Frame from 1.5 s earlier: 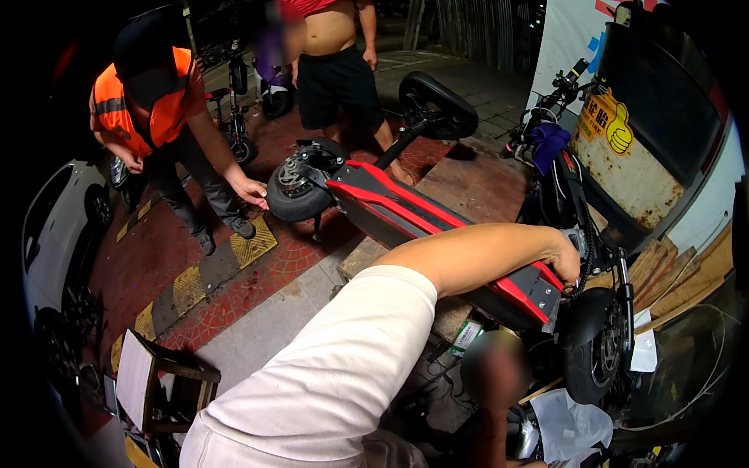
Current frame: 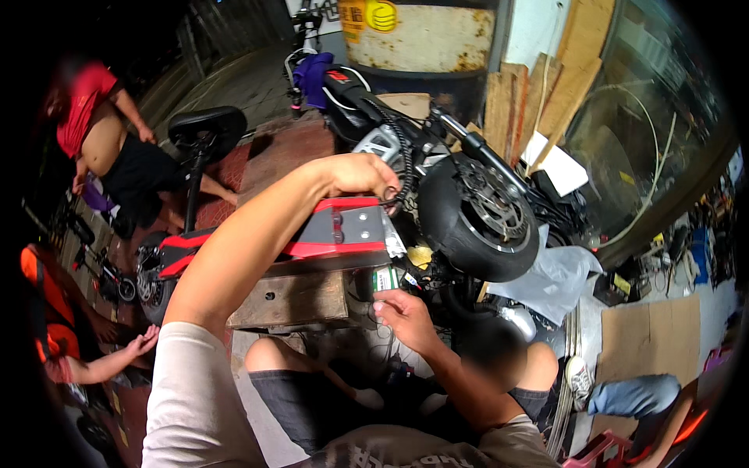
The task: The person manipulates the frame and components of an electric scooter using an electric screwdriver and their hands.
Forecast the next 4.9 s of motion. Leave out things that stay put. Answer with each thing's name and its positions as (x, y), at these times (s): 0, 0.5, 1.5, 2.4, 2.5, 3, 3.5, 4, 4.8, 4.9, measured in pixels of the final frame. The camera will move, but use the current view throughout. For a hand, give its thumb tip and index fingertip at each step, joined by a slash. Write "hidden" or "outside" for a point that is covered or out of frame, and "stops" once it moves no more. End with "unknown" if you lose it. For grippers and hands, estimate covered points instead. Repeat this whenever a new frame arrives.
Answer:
silver metal controller box: (393, 238) (393, 238) (393, 238) (387, 226) (388, 226) (393, 226) (385, 221) (382, 220) (387, 222) (388, 223)
left hand: (390, 202)/(394, 203) (379, 198)/(383, 201) (373, 193)/(377, 189) (369, 191)/(374, 192) (367, 190)/(374, 191) (378, 232)/(395, 211) (364, 197)/(372, 168) (357, 182)/(365, 178) (374, 187)/(377, 192) (375, 187)/(376, 192)
right hand: (376, 307)/(374, 298) (394, 276)/(382, 265) (408, 265)/(386, 256) (382, 253)/(375, 247) (381, 251)/(374, 246) (379, 238)/(372, 228) (375, 236)/(367, 222) (368, 237)/(365, 227) (379, 237)/(373, 229) (378, 236)/(371, 226)

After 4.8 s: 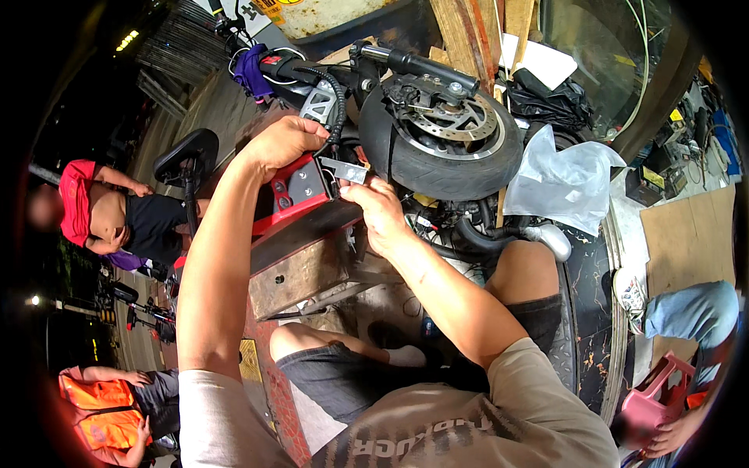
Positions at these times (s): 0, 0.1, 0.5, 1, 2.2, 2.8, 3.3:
silver metal controller box: (346, 171) (346, 172) (350, 171) (354, 180) (365, 172) stops
left hand: (325, 143)/(330, 146) (326, 142)/(328, 146) (323, 143)/(328, 143) (327, 143)/(330, 149) (344, 169)/(331, 133) stops
right hand: (343, 188)/(338, 182) (341, 188)/(335, 180) (348, 185)/(345, 170) (353, 198)/(349, 186) (371, 193)/(362, 191) (374, 190)/(368, 190) (370, 197)/(364, 187)

